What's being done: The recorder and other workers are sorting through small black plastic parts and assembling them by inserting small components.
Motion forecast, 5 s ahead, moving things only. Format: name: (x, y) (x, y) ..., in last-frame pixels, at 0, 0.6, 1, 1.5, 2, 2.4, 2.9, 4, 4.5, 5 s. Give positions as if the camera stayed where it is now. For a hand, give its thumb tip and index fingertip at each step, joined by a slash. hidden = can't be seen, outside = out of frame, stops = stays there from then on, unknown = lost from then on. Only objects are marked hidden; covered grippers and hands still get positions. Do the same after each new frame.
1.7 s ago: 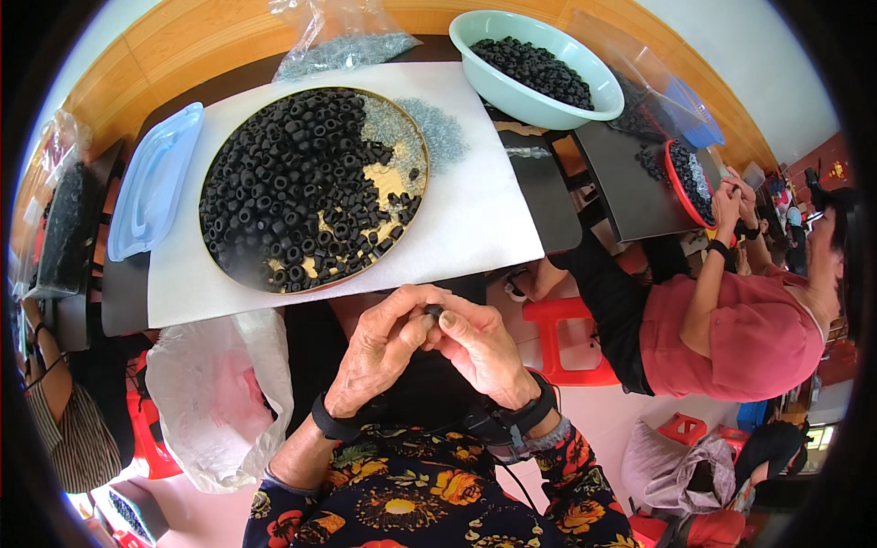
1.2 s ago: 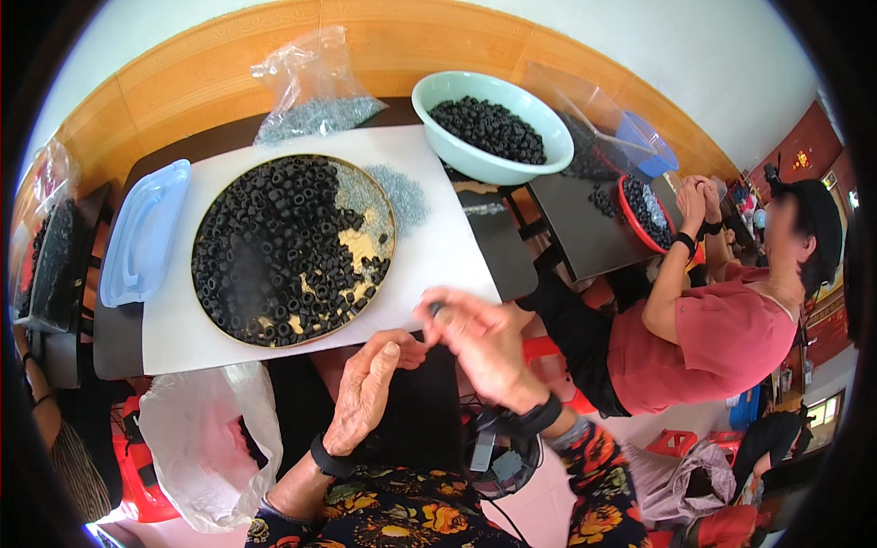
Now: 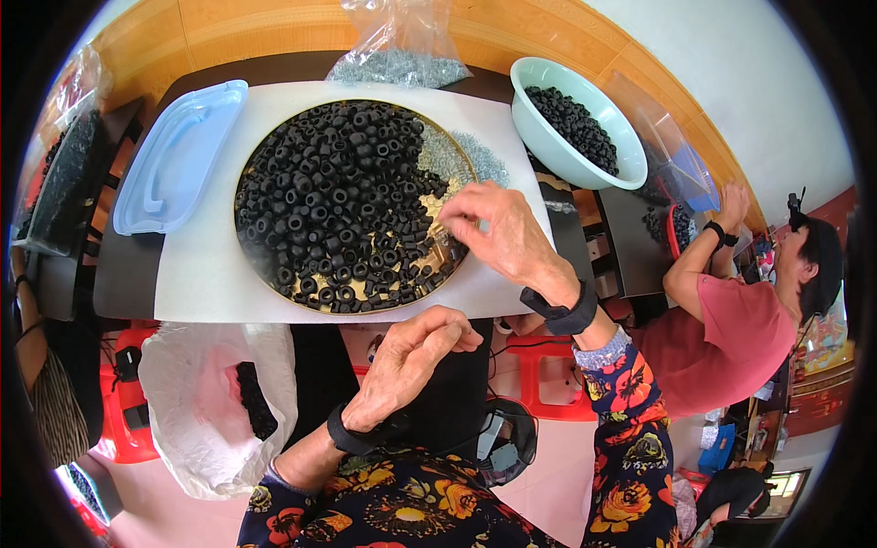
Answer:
small tangle of metal springs: hidden (454, 222) (443, 229) (428, 239) (436, 237) (436, 238) (435, 239) (428, 253) (427, 253) (437, 246)
left hand: (454, 327)/(470, 330) (440, 315)/(458, 321) (428, 295)/(444, 291) (431, 250)/(429, 234) (426, 244)/(432, 234) (429, 253)/(429, 237) (426, 243)/(427, 239) (420, 243)/(425, 247) (415, 248)/(420, 241) (428, 261)/(433, 230)
right hand: (451, 231)/(446, 226) (448, 226)/(442, 220) (448, 226)/(437, 213) (439, 227)/(431, 232) (449, 236)/(439, 232) (450, 240)/(438, 232) (450, 245)/(441, 231) (442, 259)/(435, 250) (440, 262)/(433, 250) (449, 247)/(441, 239)

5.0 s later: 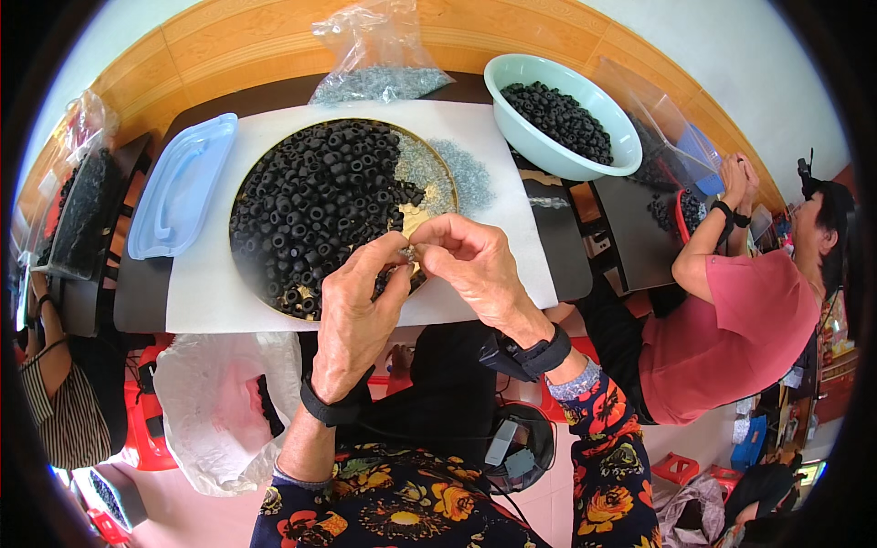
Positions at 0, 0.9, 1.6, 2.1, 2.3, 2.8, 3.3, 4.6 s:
left hand: (402, 267)/(404, 237) (393, 245)/(405, 267) (400, 262)/(402, 244) (396, 256)/(412, 266) (398, 261)/(401, 244) (396, 263)/(398, 233) (383, 253)/(397, 251) (388, 257)/(388, 246)

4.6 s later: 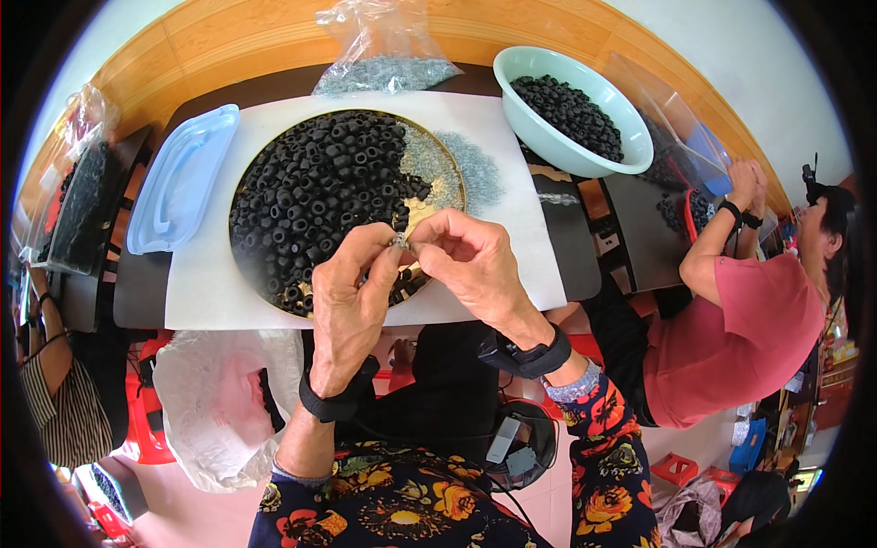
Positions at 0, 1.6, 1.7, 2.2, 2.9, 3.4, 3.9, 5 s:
small tangle of metal springs: (400, 240) (403, 245) (401, 238) (401, 233) (404, 232) (408, 228) (406, 219) (413, 218)
left hand: (393, 254)/(392, 242) (394, 252)/(397, 228) (394, 247)/(395, 224) (395, 238)/(399, 230) (395, 244)/(407, 207) (396, 224)/(400, 215) (406, 227)/(412, 244) (403, 224)/(412, 205)
right hand: (419, 251)/(414, 244) (418, 250)/(412, 236) (417, 244)/(411, 231) (419, 238)/(411, 226) (415, 219)/(406, 219) (418, 218)/(408, 214) (421, 216)/(411, 212) (426, 219)/(418, 215)

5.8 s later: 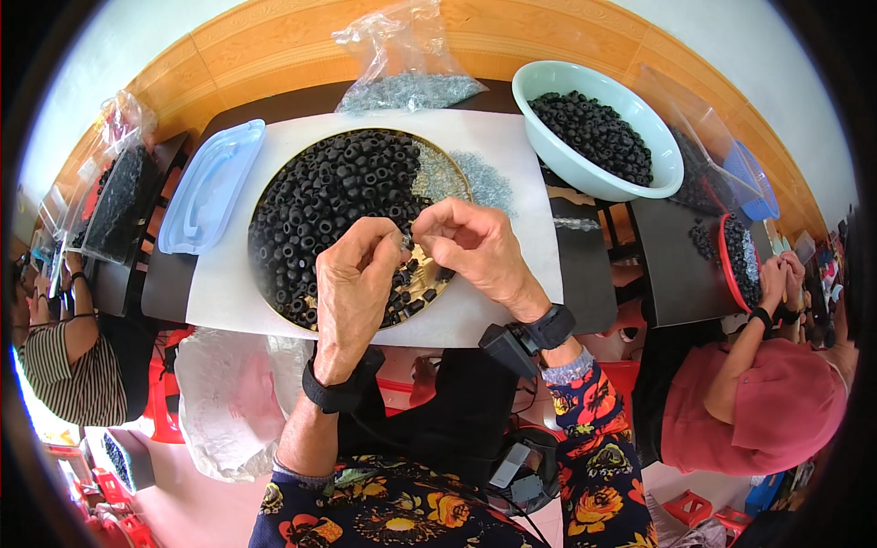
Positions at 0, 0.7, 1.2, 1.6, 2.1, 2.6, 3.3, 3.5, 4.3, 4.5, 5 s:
left hand: (393, 240)/(399, 236) (406, 253)/(411, 228) (407, 250)/(410, 238) (409, 253)/(419, 249) (406, 246)/(422, 262) (412, 252)/(412, 234) (404, 241)/(412, 240) (394, 238)/(407, 242) (397, 248)/(408, 245) (397, 246)/(410, 251) (397, 240)/(405, 236)

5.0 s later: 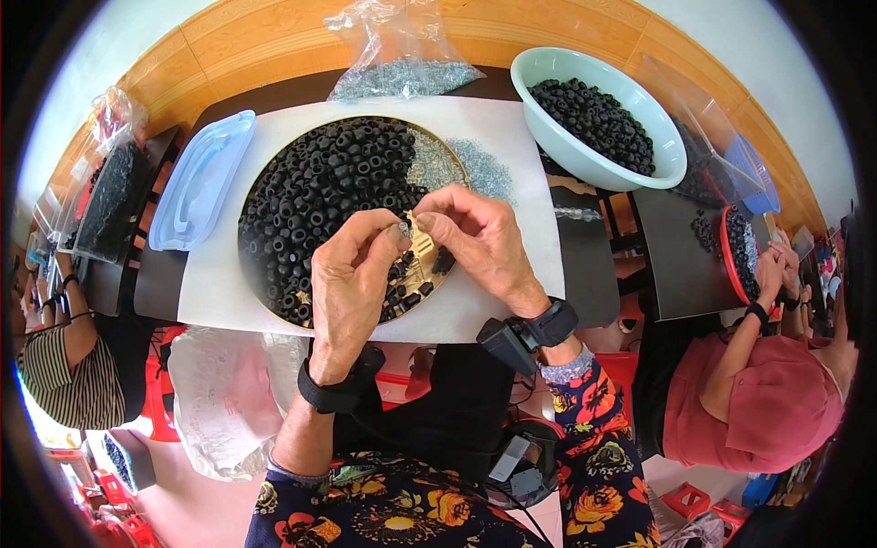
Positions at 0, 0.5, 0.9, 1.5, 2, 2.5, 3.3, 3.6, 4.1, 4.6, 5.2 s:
small tangle of metal springs: (404, 229) (410, 233) (407, 236) (409, 237) (416, 233) (418, 230) (423, 224) (421, 227) (415, 231) stops
left hand: (392, 231)/(400, 227) (400, 234)/(401, 227) (394, 242)/(397, 225) (397, 252)/(397, 226) (403, 238)/(422, 253) (408, 248)/(411, 217) (401, 251)/(417, 216) (404, 247)/(415, 219) (403, 233)/(404, 225) (413, 246)/(414, 222) (400, 237)/(408, 224)
right hand: (418, 221)/(414, 223) (420, 232)/(415, 226) (418, 230)/(412, 228) (422, 234)/(413, 225) (428, 237)/(423, 227) (425, 232)/(422, 228) (433, 227)/(424, 224) (432, 229)/(423, 226) (426, 239)/(419, 233) (430, 233)/(424, 226) (430, 240)/(426, 233)

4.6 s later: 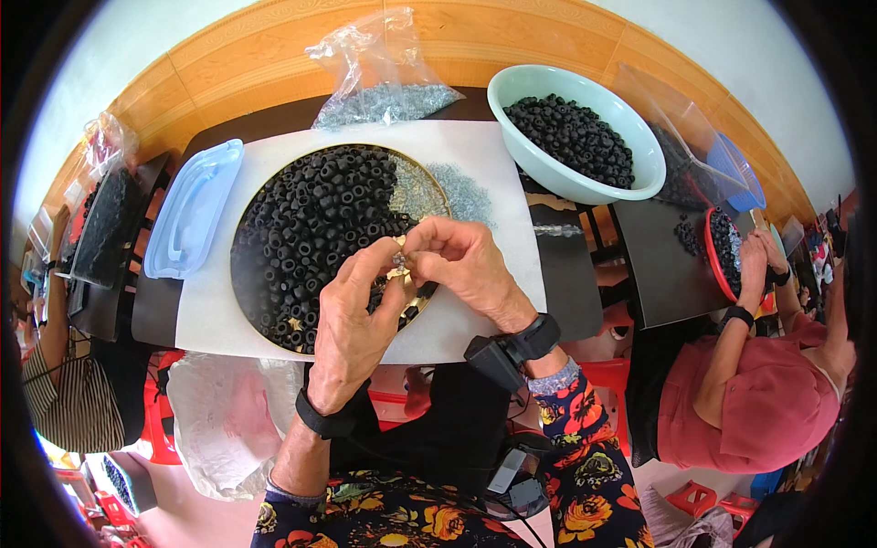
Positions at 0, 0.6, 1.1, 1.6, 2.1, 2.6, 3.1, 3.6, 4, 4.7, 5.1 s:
left hand: (396, 273)/(396, 250) (383, 265)/(390, 252) (392, 274)/(393, 250) (396, 273)/(400, 257) (386, 256)/(396, 278) (395, 279)/(395, 247) (392, 263)/(395, 259) (383, 276)/(394, 245) (378, 269)/(389, 245) (391, 270)/(399, 267) (385, 268)/(396, 266)

